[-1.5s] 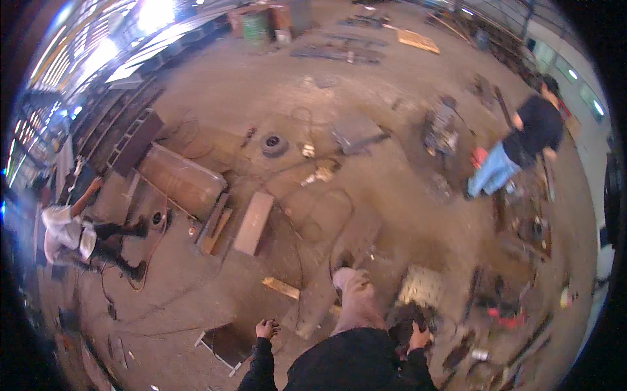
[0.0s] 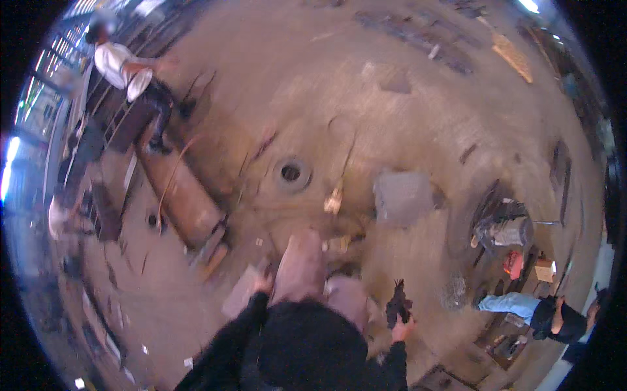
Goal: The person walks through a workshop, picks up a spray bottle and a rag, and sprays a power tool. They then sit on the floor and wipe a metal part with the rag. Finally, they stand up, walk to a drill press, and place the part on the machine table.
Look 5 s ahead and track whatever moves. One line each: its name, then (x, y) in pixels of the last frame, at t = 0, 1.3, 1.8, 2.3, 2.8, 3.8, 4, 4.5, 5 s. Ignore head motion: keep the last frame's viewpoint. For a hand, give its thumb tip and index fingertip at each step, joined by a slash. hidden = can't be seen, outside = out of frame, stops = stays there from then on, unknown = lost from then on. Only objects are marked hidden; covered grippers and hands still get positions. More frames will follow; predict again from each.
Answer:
black plastic wire spool: (290, 174) (313, 157) (355, 165) (382, 187) (393, 173) (390, 236) (396, 237) (357, 211) (348, 233)
dark brown rag: (398, 305) (350, 338) (386, 332) (381, 133) (298, 233) (335, 210) (400, 218) (310, 142) (284, 173)
left hand: (269, 275)/(266, 273) (283, 152)/(279, 141) (334, 142)/(337, 133) (374, 135)/(383, 135) (397, 138)/(404, 141) (420, 214)/(424, 217) (422, 236)/(423, 239) (396, 222)/(396, 227) (378, 227)/(380, 232)
right hand: (395, 319)/(406, 317) (355, 346)/(360, 353) (378, 345)/(394, 356) (336, 121)/(362, 118) (290, 242)/(295, 247) (335, 205)/(332, 220) (384, 202)/(397, 212) (290, 135)/(295, 147) (262, 159)/(267, 173)

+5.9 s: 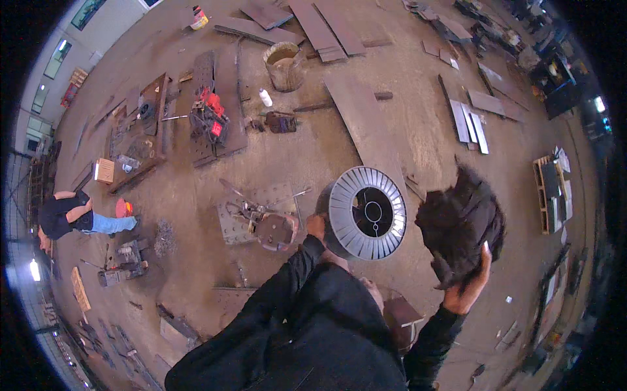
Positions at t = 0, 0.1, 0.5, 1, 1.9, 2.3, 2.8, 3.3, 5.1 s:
black plastic wire spool: (366, 212) (375, 214) (378, 219) (411, 205) (353, 181) (325, 176) (317, 168) (301, 119) (252, 118)
dark brown rag: (460, 225) (475, 202) (374, 209) (403, 198) (352, 178) (331, 166) (320, 160) (294, 111) (244, 118)
left hand: (339, 224)/(340, 220) (335, 223)/(336, 217) (341, 236)/(337, 228) (360, 235)/(358, 226) (318, 209)/(322, 205) (292, 208)/(297, 204) (301, 211)/(293, 207) (286, 168)/(292, 164) (261, 132)/(267, 132)
right hand: (490, 255)/(478, 240) (499, 231)/(482, 212) (472, 203)/(480, 185) (465, 227)/(460, 216) (439, 39)/(395, 40) (404, 63)/(370, 70) (449, 113)/(438, 116) (309, 67)/(308, 83) (245, 114)/(229, 112)

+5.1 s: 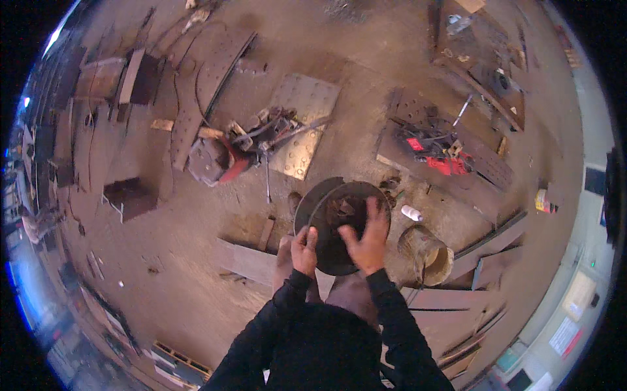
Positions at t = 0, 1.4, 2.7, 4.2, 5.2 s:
black plastic wire spool: (343, 227) (339, 176) (347, 212) (346, 170) (354, 192)
dark brown rag: (351, 217) (345, 181) (361, 199) (352, 197) (368, 181)
left hand: (311, 228)/(315, 230) (313, 182)/(310, 177) (359, 222)/(363, 219) (329, 156)/(328, 157) (352, 188)/(348, 185)
right hand: (354, 223)/(381, 200) (328, 178)/(326, 167) (361, 200)/(356, 191) (352, 197)/(354, 190) (373, 178)/(382, 172)

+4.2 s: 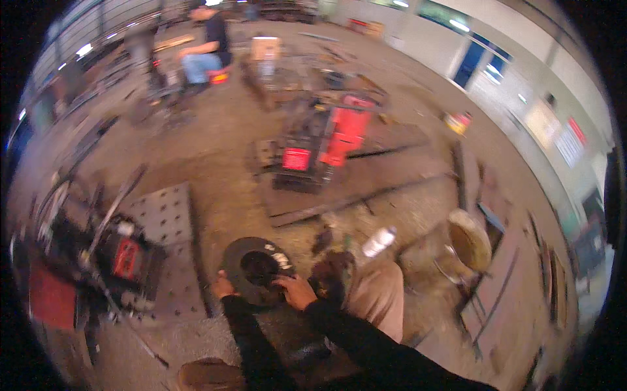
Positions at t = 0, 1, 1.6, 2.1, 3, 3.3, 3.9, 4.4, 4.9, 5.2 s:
black plastic wire spool: (258, 271) (251, 265) (244, 225) (226, 232) (237, 230) (238, 229) (219, 247) (236, 248) (225, 243) (226, 247)
dark brown rag: (286, 291) (264, 238) (275, 224) (255, 284) (285, 280) (257, 282) (296, 245) (315, 231) (272, 273) (269, 294)
left hand: (222, 266)/(227, 271) (238, 258)/(236, 263) (204, 227)/(207, 228) (193, 237)/(195, 241) (193, 237)/(196, 236) (191, 236)/(193, 237) (162, 247)/(166, 246) (175, 240)/(181, 243) (173, 248)/(173, 249) (178, 252)/(176, 255)
right hand: (288, 291)/(280, 280) (269, 229)/(265, 205) (285, 205)/(287, 187) (258, 270)/(251, 252) (285, 275)/(275, 257) (263, 276)/(252, 252) (304, 235)/(300, 209) (319, 219)/(314, 189) (273, 264)/(274, 243) (267, 284)/(264, 262)

